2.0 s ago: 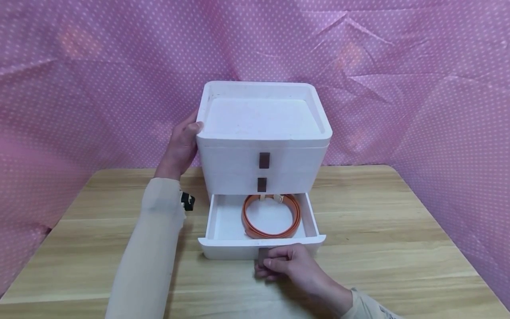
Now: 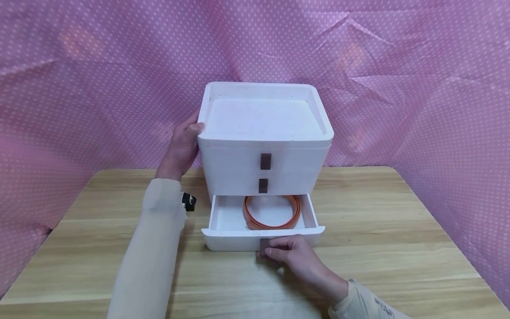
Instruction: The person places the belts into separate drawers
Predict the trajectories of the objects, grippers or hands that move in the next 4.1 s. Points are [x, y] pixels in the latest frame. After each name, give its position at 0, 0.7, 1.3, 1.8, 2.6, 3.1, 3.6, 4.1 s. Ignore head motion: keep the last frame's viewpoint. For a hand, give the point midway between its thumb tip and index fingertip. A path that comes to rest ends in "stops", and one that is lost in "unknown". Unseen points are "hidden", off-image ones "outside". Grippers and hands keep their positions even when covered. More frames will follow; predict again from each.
white plastic drawer with brown tab: [261, 234] [262, 231] [261, 229] [260, 227] [261, 225] stops
right hand: [259, 251] [260, 247] [260, 245] [260, 242] [261, 240] stops

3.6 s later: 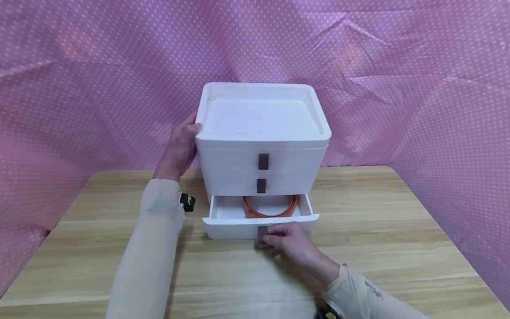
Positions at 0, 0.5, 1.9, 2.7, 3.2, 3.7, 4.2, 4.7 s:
white plastic drawer with brown tab: [259, 223] [259, 222] [258, 218] [258, 216] [258, 214] stops
right hand: [259, 238] [258, 237] [257, 231] [257, 229] [257, 227] [257, 226] [256, 225] [256, 221]

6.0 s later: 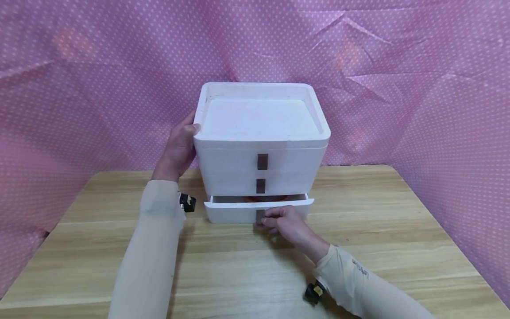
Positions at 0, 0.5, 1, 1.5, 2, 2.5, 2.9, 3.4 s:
right hand: [257, 220] [257, 218] [258, 217] [258, 215] [258, 213] [258, 213] [258, 211] [257, 209]

